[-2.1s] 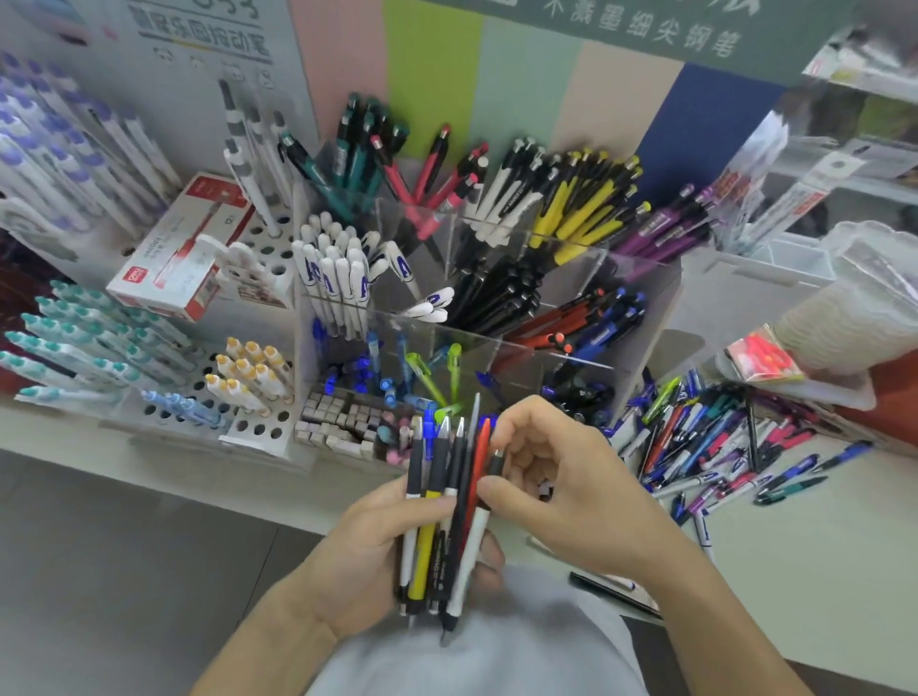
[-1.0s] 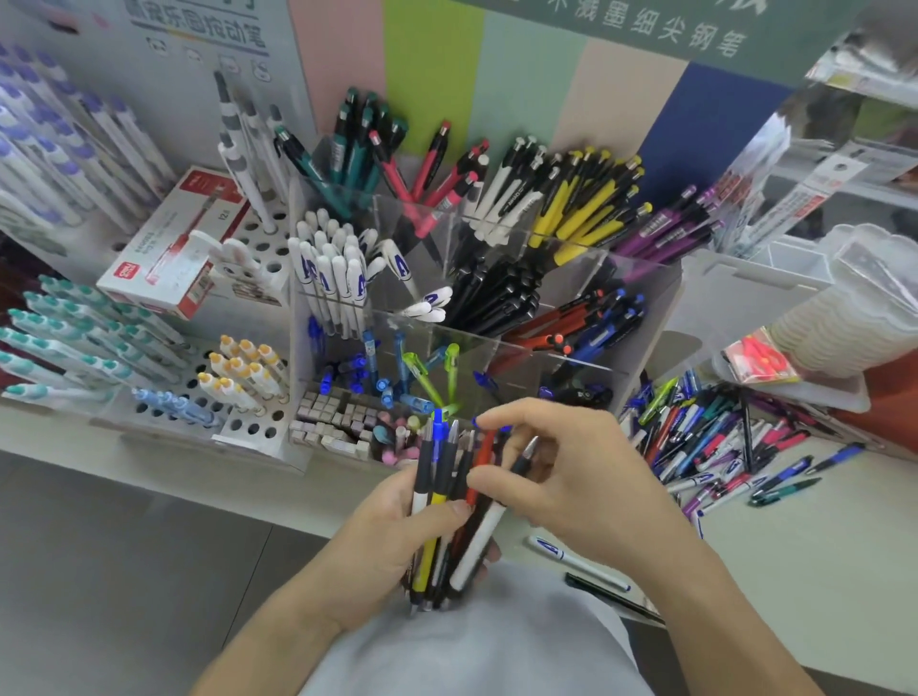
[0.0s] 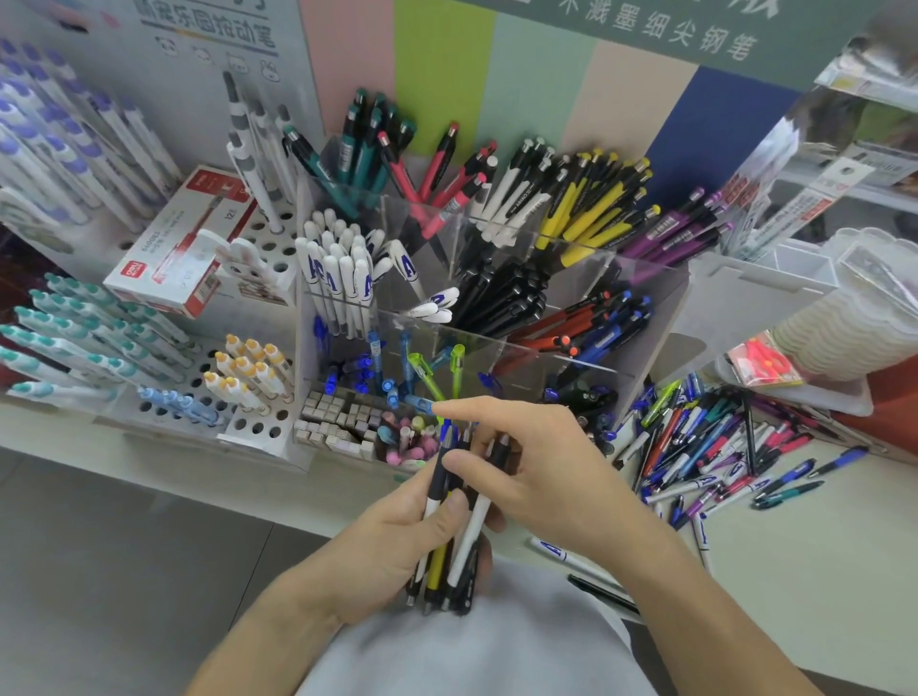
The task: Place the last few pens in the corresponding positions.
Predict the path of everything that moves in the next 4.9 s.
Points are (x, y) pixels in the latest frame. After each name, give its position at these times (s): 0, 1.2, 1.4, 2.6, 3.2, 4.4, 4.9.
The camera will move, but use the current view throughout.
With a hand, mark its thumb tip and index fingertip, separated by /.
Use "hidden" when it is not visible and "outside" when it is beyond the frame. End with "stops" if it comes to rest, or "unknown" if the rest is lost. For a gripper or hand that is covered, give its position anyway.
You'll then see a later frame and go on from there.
white pens with black grips: (476, 517) (507, 530) (502, 529) (530, 175) (517, 199) stops
black pen: hidden hidden hidden (420, 365) (423, 367) (450, 337) (534, 283)
clear blue pen: hidden (476, 485) (473, 480) (387, 316) (391, 311) (390, 362) (408, 364)
red pen: hidden (468, 532) (476, 520) (415, 334) (418, 337) (412, 356) (426, 351)
yellow pen with black grip: (440, 545) (454, 534) (453, 529) (398, 353) (401, 355) (382, 362) (394, 378)
left hand: (470, 488)/(498, 471) (517, 585)/(499, 549) (514, 577)/(496, 548) (457, 333)/(459, 382) (442, 322)/(463, 354) (425, 332)/(445, 318) (432, 334)/(470, 325)
right hand: (448, 449)/(429, 404) (512, 483)/(514, 470) (508, 495)/(510, 464) (500, 184)/(517, 188) (492, 195)/(572, 114) (484, 385)/(496, 360) (548, 256)/(584, 218)

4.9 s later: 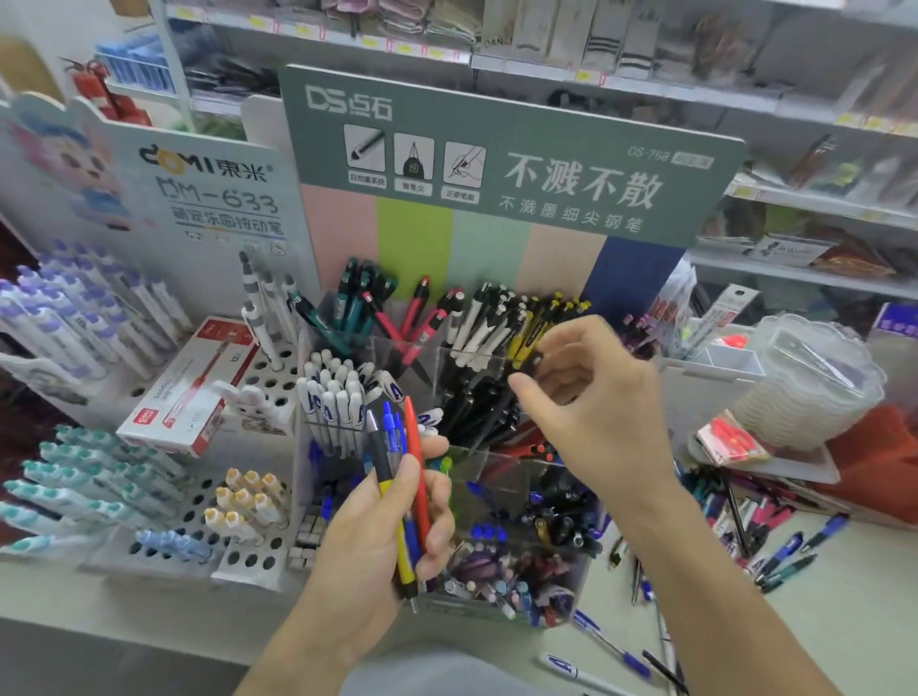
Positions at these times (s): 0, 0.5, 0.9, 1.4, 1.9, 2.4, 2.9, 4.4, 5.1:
black pen: (505, 405) (509, 371) (475, 407) hidden hidden hidden hidden hidden hidden
clear blue pen: (402, 488) (393, 499) (402, 502) (417, 548) (411, 423) (325, 484) hidden hidden hidden
red pen: (417, 474) (409, 477) (421, 489) (415, 590) (301, 535) (298, 536) (407, 503) (536, 437) (526, 434)
yellow pen with black grip: (390, 502) (380, 507) (387, 513) (393, 569) (283, 571) (283, 575) (386, 537) (577, 322) (562, 345)
left hand: (422, 459)/(455, 445) (416, 464)/(442, 452) (423, 469)/(455, 473) (442, 521)/(448, 553) (306, 508)/(331, 523) (288, 514)/(322, 504) (398, 481)/(440, 497) (582, 290)/(594, 238) (554, 310)/(547, 297)
right hand: (514, 381)/(539, 351) (542, 356)/(563, 337) (463, 434)/(477, 405) (418, 493)/(417, 473) (427, 435)/(445, 411) (347, 490)/(331, 459) (429, 531)/(409, 514) (542, 438)/(548, 415) (544, 416)/(556, 397)

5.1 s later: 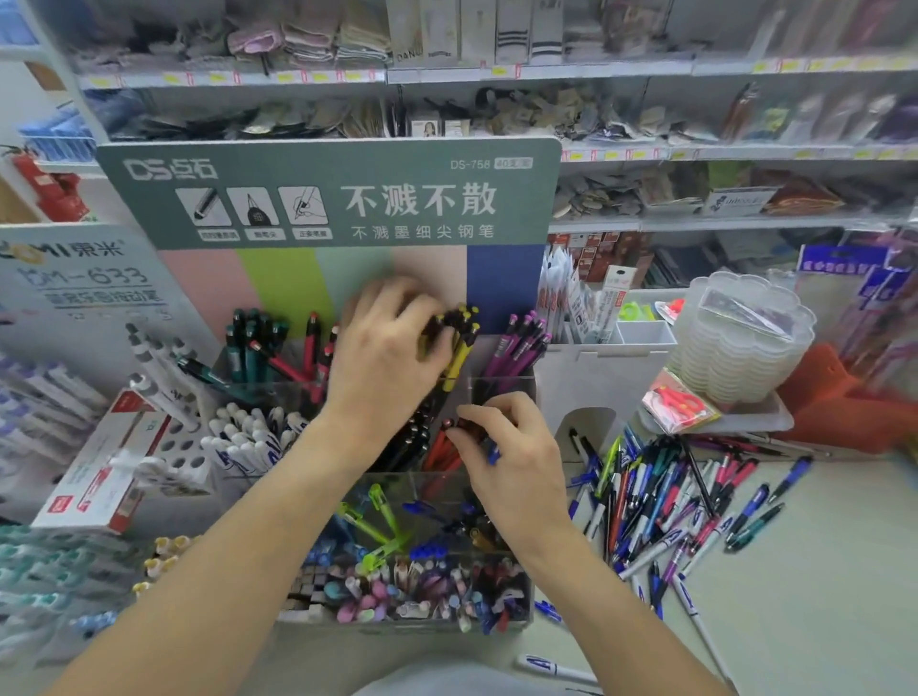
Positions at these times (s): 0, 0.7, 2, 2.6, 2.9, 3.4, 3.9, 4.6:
red pen: (442, 448) (472, 442) hidden hidden hidden hidden hidden hidden
bunch of assorted pens: hidden hidden (585, 639) (587, 501) (590, 494) (634, 560) (620, 561) (603, 571)
red pen: hidden hidden (618, 507) (618, 507) (618, 507) (635, 507) (634, 520) (607, 505)
left hand: (440, 323)/(432, 311) (618, 519)/(625, 513) (602, 642)/(589, 640) (597, 500)/(584, 523) (596, 491)/(582, 487) (646, 536)/(637, 542) (650, 572)/(631, 544) (627, 580)/(632, 577)
right hand: (457, 427)/(465, 406) (672, 541)/(688, 515) (673, 588)/(685, 597) (755, 617)/(815, 627) (740, 537)/(757, 538) (663, 537)/(665, 549) (632, 536)/(609, 536) (636, 532)/(624, 560)

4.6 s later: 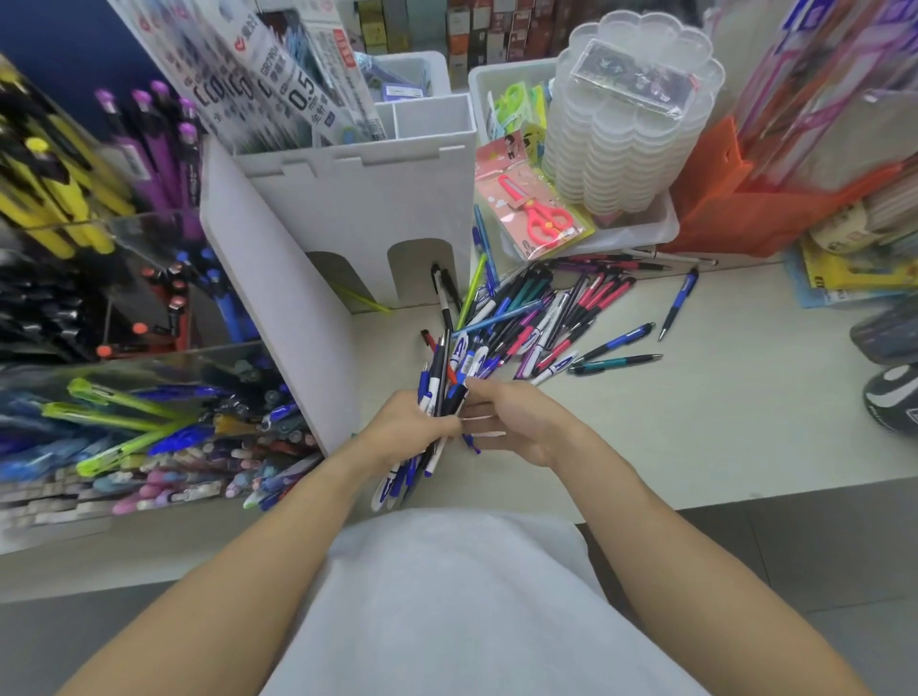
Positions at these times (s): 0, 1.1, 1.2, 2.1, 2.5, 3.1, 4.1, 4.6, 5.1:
bunch of assorted pens: (427, 423) (438, 422) (436, 418) (453, 409) (458, 453) (440, 434) (332, 509) (276, 550) (223, 557)
red pen: (438, 356) (567, 286) (547, 314) (478, 390) (494, 477) (466, 455) (365, 564) (311, 569) (253, 574)
white pens with blue logos: hidden hidden hidden hidden hidden (457, 420) (367, 506) (309, 545) (300, 512)
left hand: (456, 428)/(458, 426) (485, 429)/(480, 423) (473, 407)/(469, 408) (492, 410)/(490, 407) (500, 448)/(506, 441) (483, 439)/(487, 417) (358, 519)/(396, 467) (291, 561)/(346, 504) (246, 542)/(301, 465)
right hand: (466, 381)/(453, 409) (566, 302)/(580, 280) (554, 321)/(557, 301) (473, 349)/(463, 329) (456, 374)/(441, 367) (466, 388)/(466, 347) (354, 418)/(343, 368) (285, 469)/(307, 453) (322, 430)/(322, 437)

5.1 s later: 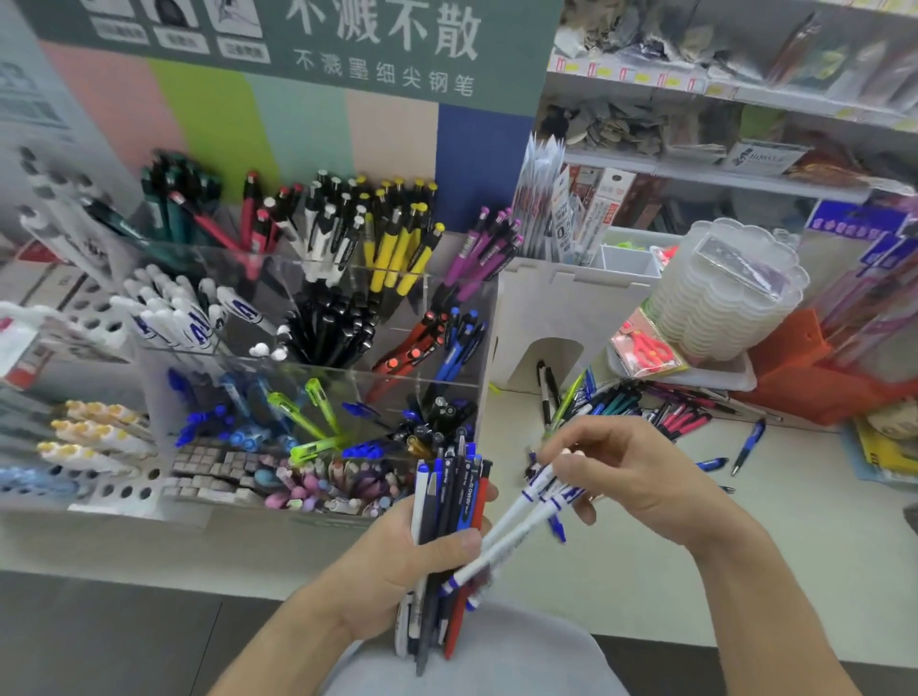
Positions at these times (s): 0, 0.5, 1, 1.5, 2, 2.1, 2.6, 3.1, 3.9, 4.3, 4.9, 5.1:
bunch of assorted pens: (442, 552) (429, 565) (421, 559) (427, 558) (433, 576) (433, 572) (433, 558) (410, 539) (386, 547) (296, 525) (216, 521) (223, 508)
red pen: (465, 574) (446, 624) (451, 570) (463, 557) (462, 597) (462, 595) (457, 573) (434, 547) (404, 567) (315, 543) (240, 531) (249, 522)
white pens with blue logos: (514, 528) (490, 524) (498, 513) (512, 509) (489, 493) (487, 493) (552, 470) (552, 564) (503, 569) (550, 342) (279, 295) (286, 308)
left hand: (494, 536)/(495, 492) (493, 560)/(488, 530) (470, 534)/(475, 503) (474, 530)/(466, 502) (482, 547)/(476, 512) (480, 547)/(479, 514) (456, 513)/(483, 517) (470, 504)/(449, 504) (437, 504)/(421, 519) (338, 479)/(338, 495) (256, 460)/(265, 484) (263, 452)/(276, 474)
right hand: (546, 463)/(541, 470) (469, 475)/(466, 486) (497, 452)/(472, 467) (508, 443)/(488, 463) (407, 503)/(424, 478) (408, 499)/(431, 483) (495, 432)/(497, 438) (484, 568)/(499, 569) (464, 542)/(484, 570) (465, 316)/(501, 323) (219, 289)/(245, 290) (205, 307)/(233, 241)

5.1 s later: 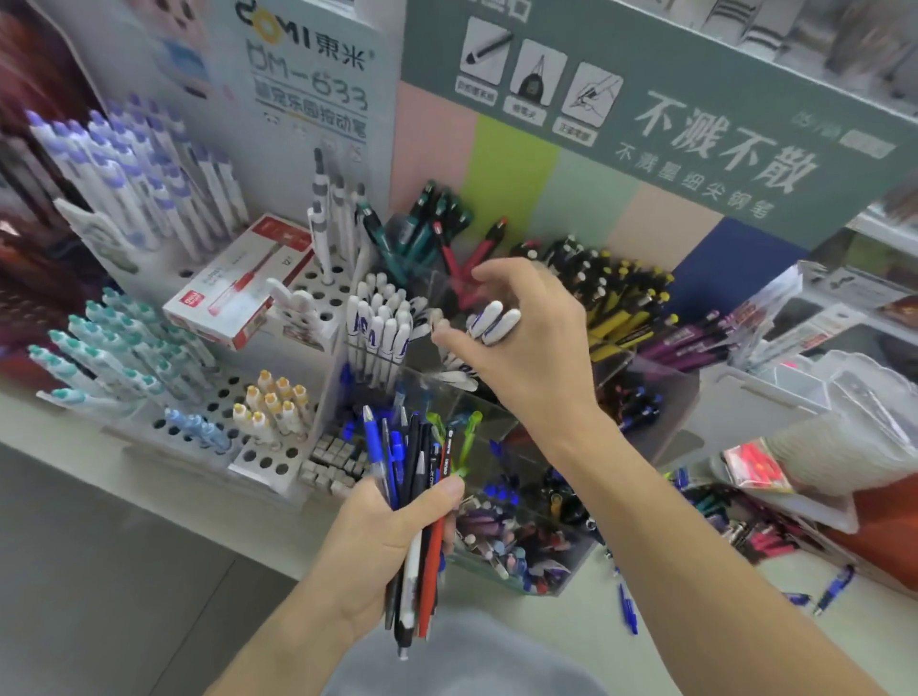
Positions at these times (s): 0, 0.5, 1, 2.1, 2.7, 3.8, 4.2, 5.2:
bunch of assorted pens: (412, 524) (418, 530) (487, 592) (551, 662) (555, 629) (561, 639) (564, 635) (569, 627)
red pen: (435, 545) (441, 545) (527, 600) outside (573, 676) (576, 678) (578, 672) (579, 657)
white pens with blue logos: (476, 342) (442, 335) stops
pink pen with black grip: hidden hidden hidden (573, 639) (677, 565) (570, 651) (563, 654) (562, 645)
left hand: (464, 483)/(455, 502) (468, 486)/(458, 503) (526, 584)/(546, 549) (596, 662)/(606, 607) (606, 635)/(600, 600) (600, 668)/(605, 598) (599, 675)/(596, 602) (601, 657)/(599, 592)
right hand: (437, 331)/(479, 280) (425, 330)/(451, 298) (501, 514)/(512, 472) (579, 582)/(595, 553) (727, 492)/(724, 486) (584, 573)/(589, 562) (614, 549)/(621, 538) (649, 520)/(631, 512)

